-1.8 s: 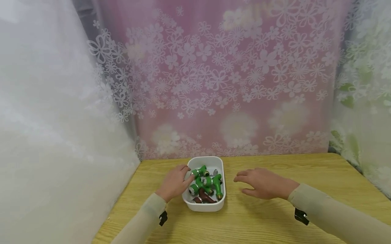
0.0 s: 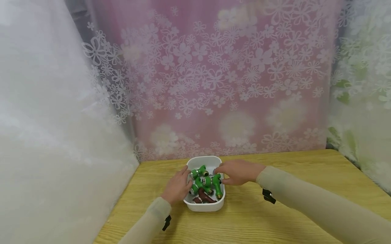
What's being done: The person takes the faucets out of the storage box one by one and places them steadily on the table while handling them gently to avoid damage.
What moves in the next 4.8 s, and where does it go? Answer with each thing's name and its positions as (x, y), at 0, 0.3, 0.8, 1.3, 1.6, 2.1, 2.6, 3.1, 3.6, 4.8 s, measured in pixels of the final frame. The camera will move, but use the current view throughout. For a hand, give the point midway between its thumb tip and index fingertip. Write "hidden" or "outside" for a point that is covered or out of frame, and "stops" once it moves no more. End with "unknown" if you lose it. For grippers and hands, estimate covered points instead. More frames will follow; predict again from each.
green faucet: (216, 182) (216, 182) (216, 182) (216, 182) (216, 186) (215, 186) (215, 187) (215, 187) (214, 187) (220, 174)
right hand: (221, 179) (216, 177) (213, 179) (212, 181) (211, 182) (210, 183) (210, 185) (211, 185) (209, 185) (216, 170)

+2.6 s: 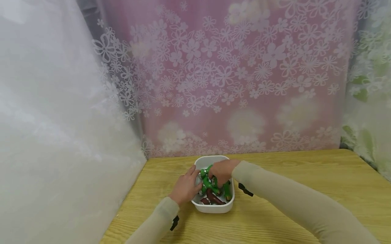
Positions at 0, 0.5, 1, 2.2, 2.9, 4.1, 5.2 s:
green faucet: (224, 186) (224, 186) (223, 186) (228, 173) (249, 171) (247, 180) (247, 180)
right hand: (218, 184) (219, 184) (217, 184) (225, 169) (243, 169) (239, 176) (243, 178)

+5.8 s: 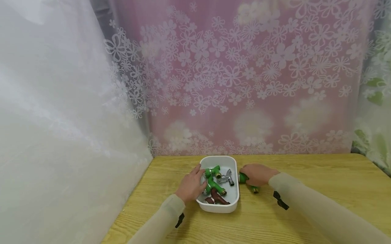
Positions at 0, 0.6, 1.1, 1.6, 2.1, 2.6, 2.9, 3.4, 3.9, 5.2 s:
right hand: (248, 180) (246, 179) (246, 177) (246, 177) (240, 177) (233, 182) (228, 188) (223, 192) (221, 198) (221, 201)

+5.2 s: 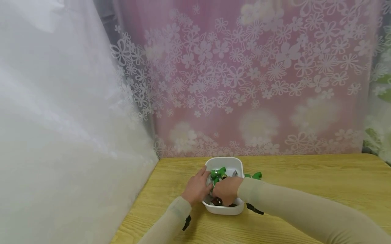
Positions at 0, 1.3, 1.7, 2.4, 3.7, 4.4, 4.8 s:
brown faucet: (222, 202) (227, 193) (231, 181) (253, 173) (276, 179) stops
right hand: (226, 203) (229, 189) (231, 179) (253, 173) (276, 180) stops

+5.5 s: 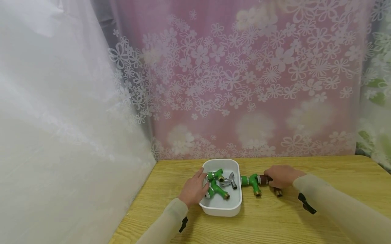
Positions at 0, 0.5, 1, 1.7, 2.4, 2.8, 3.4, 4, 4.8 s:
right hand: (272, 182) (272, 183) (269, 179) (247, 177) (221, 182) (217, 187) (217, 191) (220, 194) (223, 194)

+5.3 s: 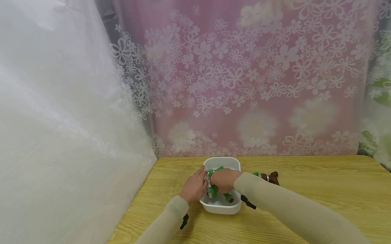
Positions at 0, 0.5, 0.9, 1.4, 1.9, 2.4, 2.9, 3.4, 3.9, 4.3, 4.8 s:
green faucet: (219, 191) (221, 187) (228, 183) (240, 180) (253, 180) (267, 180) (279, 180) (286, 179) (293, 179) stops
right hand: (222, 191) (223, 190) (229, 185) (238, 180) (253, 181) (267, 183) (276, 180) (283, 182) (290, 179) stops

